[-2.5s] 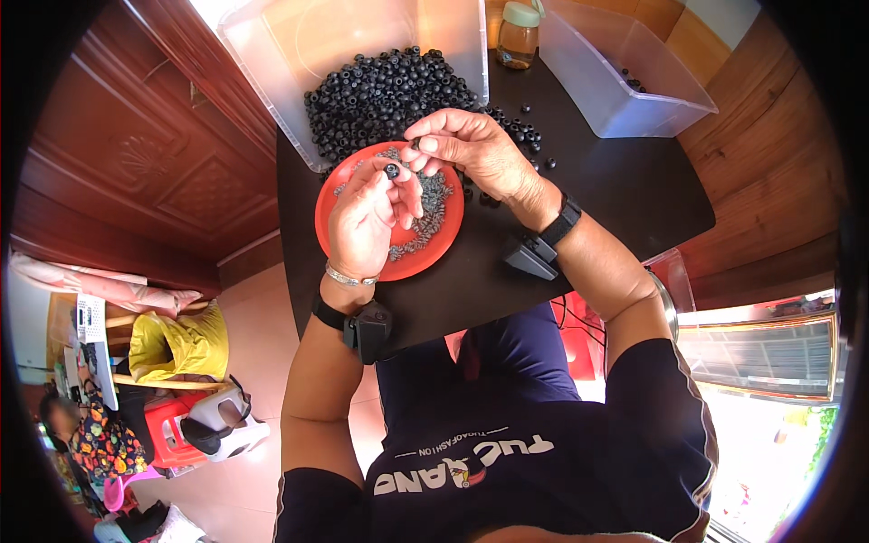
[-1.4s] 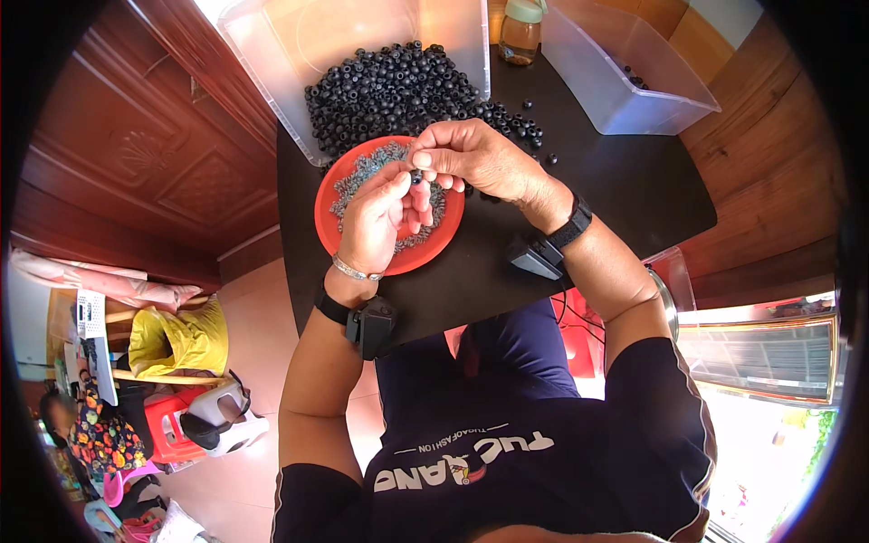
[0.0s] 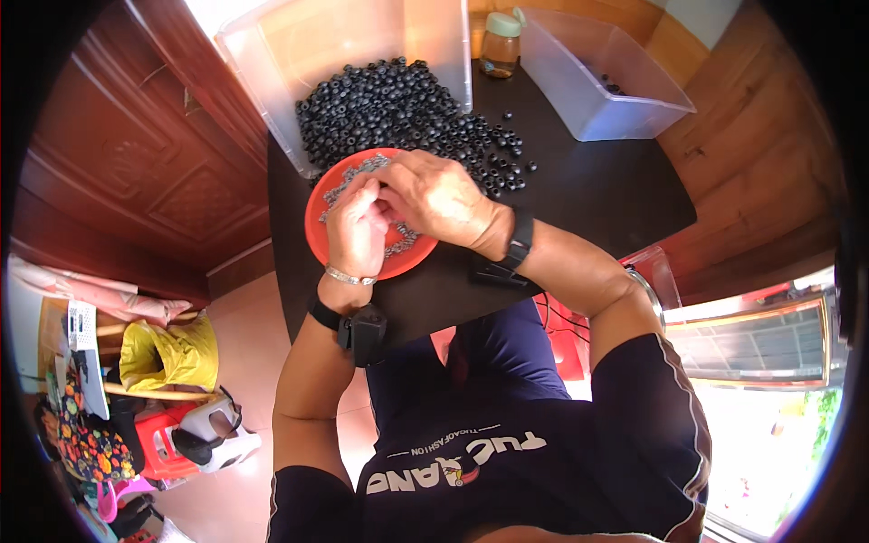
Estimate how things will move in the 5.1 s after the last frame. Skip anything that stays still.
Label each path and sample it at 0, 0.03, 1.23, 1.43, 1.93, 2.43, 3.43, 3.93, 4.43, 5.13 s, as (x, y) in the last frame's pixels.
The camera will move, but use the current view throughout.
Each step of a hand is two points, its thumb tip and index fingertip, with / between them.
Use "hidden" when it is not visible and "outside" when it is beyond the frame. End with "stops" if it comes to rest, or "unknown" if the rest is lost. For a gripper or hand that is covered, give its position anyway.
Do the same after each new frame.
left hand: (370, 178)/(390, 171) (368, 180)/(387, 173) (615, 71)/(607, 85) (753, 165)/(731, 156) (422, 145)/(432, 146) (297, 197)/(312, 197) (378, 186)/(380, 189) (358, 176)/(375, 180) (354, 175)/(377, 172) (354, 177)/(375, 172)
right hand: (390, 192)/(387, 177) (386, 193)/(385, 179) (460, 330)/(465, 299) (465, 292)/(465, 280) (539, 386)/(534, 369) (591, 249)/(577, 235) (485, 142)/(483, 130) (378, 193)/(371, 171) (380, 194)/(373, 173) (380, 199)/(365, 176)

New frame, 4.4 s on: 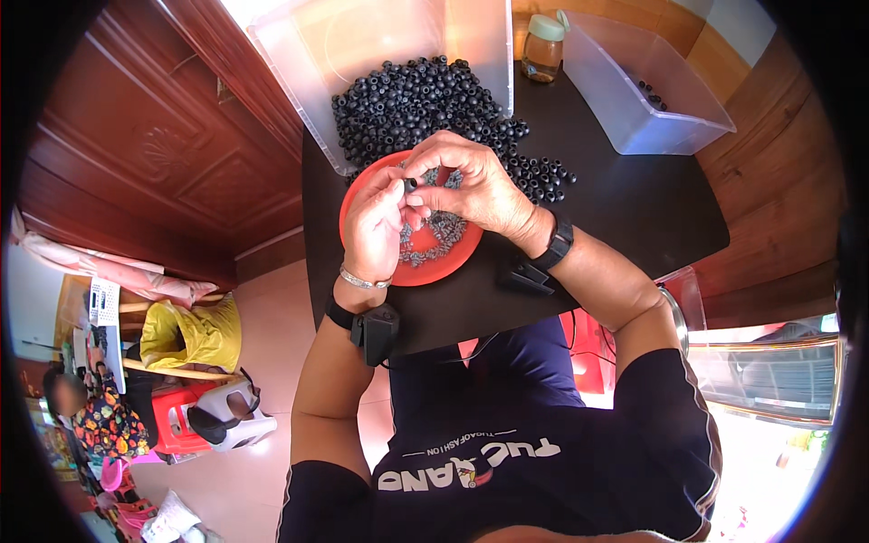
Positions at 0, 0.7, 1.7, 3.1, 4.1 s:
black plastic bead: (410, 185) (410, 186) (412, 192) (408, 181) (374, 171)
left hand: (390, 177)/(414, 175) (391, 179)/(411, 175) (391, 184)/(419, 174) (393, 178)/(413, 169) (362, 171)/(381, 171)
right hand: (416, 198)/(410, 177) (416, 204)/(402, 180) (414, 207)/(411, 183) (416, 191)/(413, 171) (427, 231)/(426, 225)

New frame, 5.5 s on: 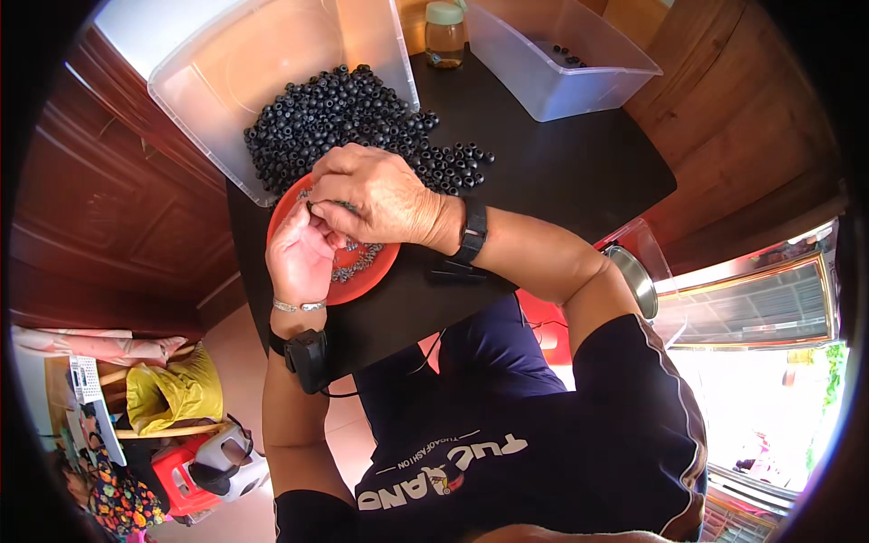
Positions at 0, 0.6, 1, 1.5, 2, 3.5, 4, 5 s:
black plastic bead: (311, 205) (307, 202) (308, 199) (283, 200) (276, 200) (319, 201) (325, 201) (330, 202)
small black plastic cap: hidden hidden hidden hidden hidden (350, 170) (345, 198) (331, 192)
left hand: (296, 205)/(319, 194) (293, 203)/(313, 201) (298, 200)/(317, 200) (274, 201)/(292, 201) (265, 201)/(284, 201) (304, 201)/(328, 204) (311, 203)/(334, 203) (314, 199)/(342, 202)
right hand: (325, 207)/(324, 198) (427, 131)/(430, 125) (419, 145)/(418, 133) (397, 196)/(401, 185) (404, 155)/(399, 147) (357, 174)/(351, 171) (354, 202)/(343, 195) (337, 192)/(330, 192)

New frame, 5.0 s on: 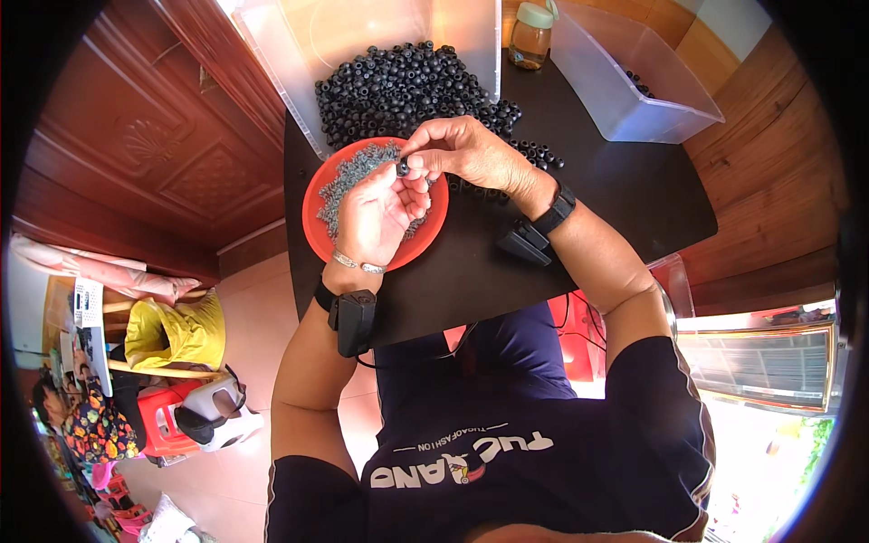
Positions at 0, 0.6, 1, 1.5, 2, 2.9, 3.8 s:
left hand: (386, 162)/(414, 171) (382, 162)/(408, 172) (384, 164)/(408, 174) (381, 168)/(406, 167) (375, 171)/(402, 155) (371, 160)/(392, 159) (381, 160)/(401, 156)
right hand: (412, 160)/(402, 159) (415, 154)/(407, 151) (420, 166)/(408, 158) (410, 175)/(395, 161) (399, 188)/(390, 167) (587, 46)/(584, 37) (397, 170)/(392, 153)

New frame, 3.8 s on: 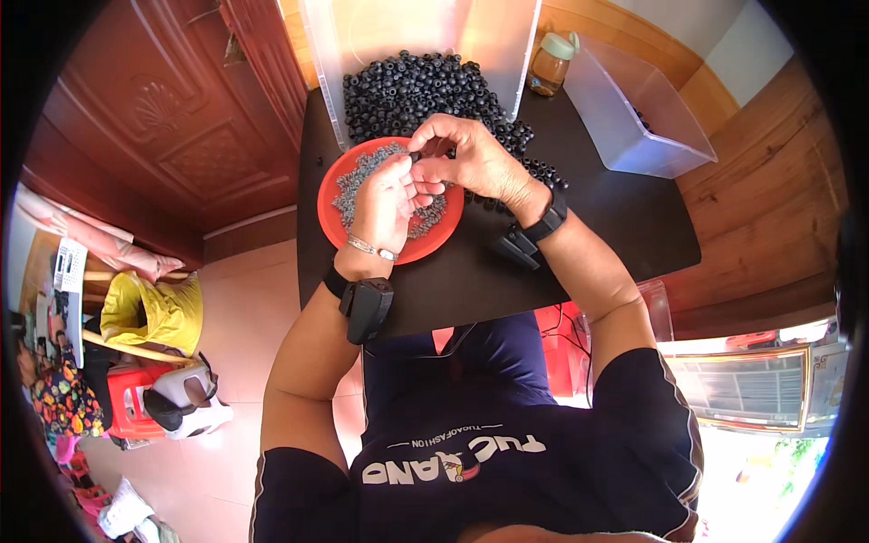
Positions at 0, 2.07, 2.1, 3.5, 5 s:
left hand: (404, 158)/(422, 156) (407, 157)/(417, 177) (407, 157)/(417, 177) (412, 163)/(420, 179) (395, 156)/(407, 174)
right hand: (420, 169)/(417, 152) (427, 173)/(426, 165) (427, 173)/(426, 165) (428, 174)/(428, 168) (455, 155)/(456, 147)

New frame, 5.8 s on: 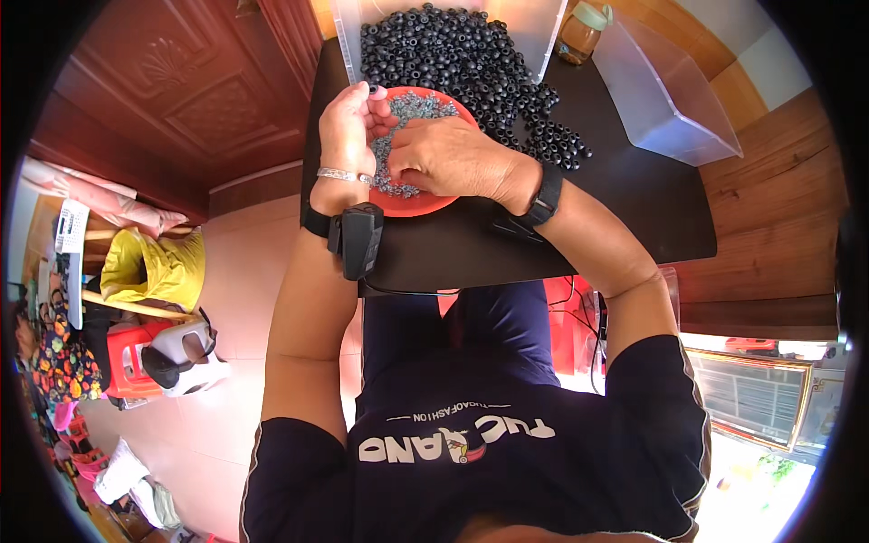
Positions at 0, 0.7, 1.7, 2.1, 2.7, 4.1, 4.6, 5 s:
black plastic bead: (373, 90) (402, 95) (423, 109) (413, 110) (415, 106) (415, 107) (425, 110) (434, 113)
small black plastic cap: hidden hidden hidden hidden hidden hidden (467, 92) (445, 102)
left hand: (360, 85)/(381, 92) (389, 91)/(410, 103) (410, 104)/(428, 116) (401, 101)/(421, 111) (401, 98)/(422, 114) (402, 99)/(424, 117) (412, 103)/(430, 119) (418, 105)/(437, 120)
right hand: (407, 177)/(407, 173) (446, 100)/(438, 92) (436, 105)/(429, 101) (439, 112)/(438, 101) (515, 113)/(511, 111) (515, 113)/(504, 107) (474, 87)/(462, 93) (453, 100)/(438, 101)

